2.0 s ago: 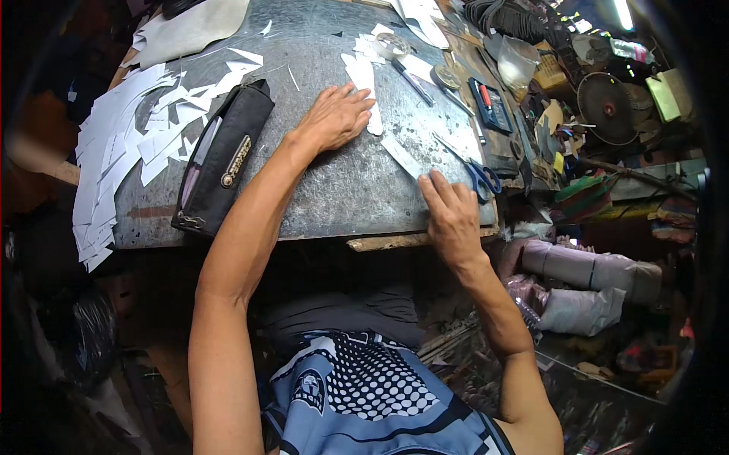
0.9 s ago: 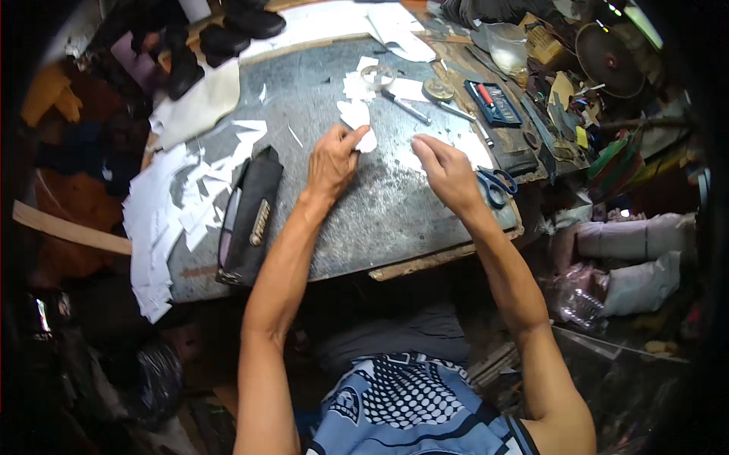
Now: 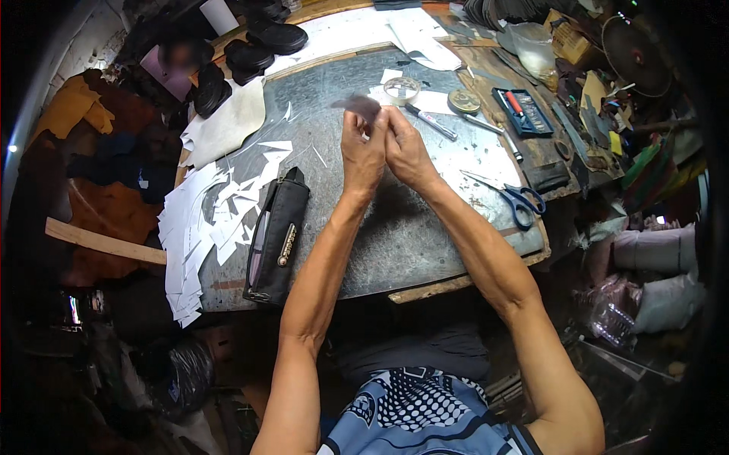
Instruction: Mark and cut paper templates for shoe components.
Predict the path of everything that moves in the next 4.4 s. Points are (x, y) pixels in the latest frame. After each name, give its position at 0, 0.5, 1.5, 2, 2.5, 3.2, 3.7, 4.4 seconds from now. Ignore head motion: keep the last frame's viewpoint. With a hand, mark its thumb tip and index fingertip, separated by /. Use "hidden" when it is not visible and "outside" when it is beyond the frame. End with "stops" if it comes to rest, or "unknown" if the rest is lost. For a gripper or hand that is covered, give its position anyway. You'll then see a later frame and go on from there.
stack of curved white paper templates: (364, 114) (351, 110) (351, 113) (361, 120) (356, 123) (354, 123) (354, 123) (344, 118)
left hand: (388, 115)/(369, 100) (376, 115)/(364, 106) (368, 110)/(359, 106) (345, 110)/(368, 105) (341, 110)/(360, 103) (339, 110)/(349, 99) (340, 111)/(351, 104) (330, 112)/(335, 101)
right hand: (381, 122)/(373, 114) (372, 136)/(369, 123) (367, 149)/(361, 144) (371, 155)/(361, 150) (367, 156)/(355, 150) (367, 157)/(354, 151) (367, 153)/(360, 147) (372, 156)/(372, 146)

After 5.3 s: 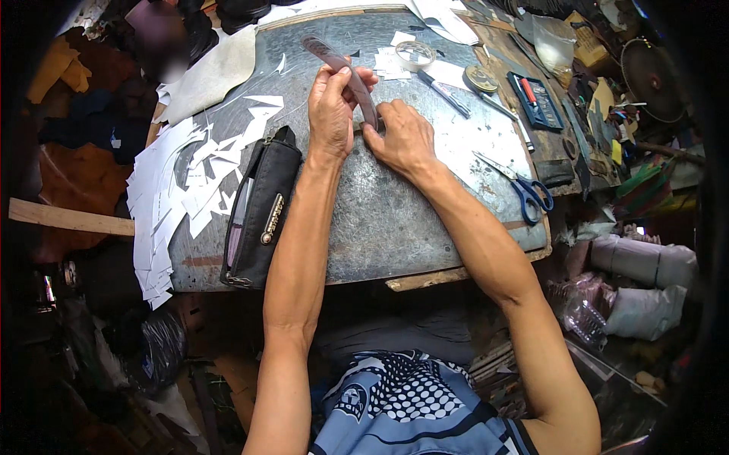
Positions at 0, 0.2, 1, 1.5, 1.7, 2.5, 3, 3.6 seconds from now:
left hand: (344, 70)/(349, 60) (359, 73)/(354, 63) (367, 74)/(356, 62) (370, 75)/(355, 63) (370, 73)/(356, 61) (368, 69)/(367, 78) (367, 69)/(361, 80) (360, 64)/(356, 68)
right hand: (368, 128)/(381, 117) (368, 129)/(380, 119) (372, 131)/(372, 115) (370, 136)/(375, 123) (374, 126)/(376, 122) (374, 130)/(378, 119) (373, 127)/(376, 118) (363, 132)/(366, 142)

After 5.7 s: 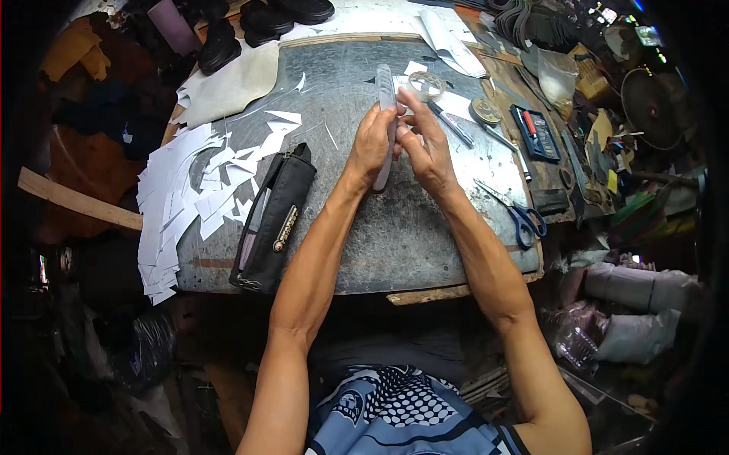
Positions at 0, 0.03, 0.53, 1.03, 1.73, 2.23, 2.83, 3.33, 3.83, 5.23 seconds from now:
stack of curved white paper templates: (388, 125) (387, 125) (407, 130) (406, 116) (403, 114) (405, 114) (421, 107) (427, 114) (432, 122) (396, 155)
left hand: (391, 107)/(405, 113) (389, 107)/(403, 114) (415, 121)/(426, 125) (411, 140)/(420, 140) (409, 138)/(419, 143) (411, 139)/(420, 144) (421, 137)/(427, 143) (416, 150)/(428, 149) (409, 162)/(420, 161) (385, 173)/(379, 178)
right hand: (404, 130)/(396, 97) (405, 126)/(398, 95) (417, 106)/(407, 109) (407, 100)/(398, 92) (408, 106)/(401, 94) (411, 109)/(404, 99) (410, 107)/(422, 95) (426, 95)/(421, 89) (439, 102)/(437, 110) (474, 117)/(465, 110)

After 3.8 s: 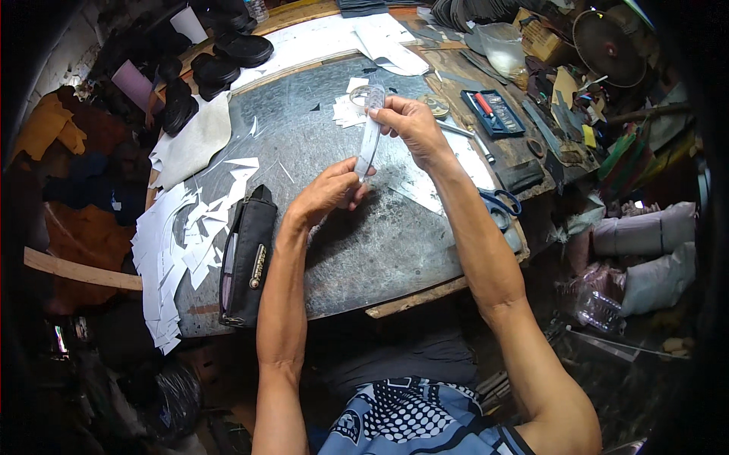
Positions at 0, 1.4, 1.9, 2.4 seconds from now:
stack of curved white paper templates: (371, 134) (338, 177) (350, 205) (346, 209)
left hand: (360, 178)/(372, 174) (330, 196)/(329, 202) (340, 213)/(332, 218) (333, 219)/(327, 222)
right hand: (371, 113)/(373, 121) (415, 116)/(408, 112) (473, 105)/(470, 105) (484, 104)/(480, 104)

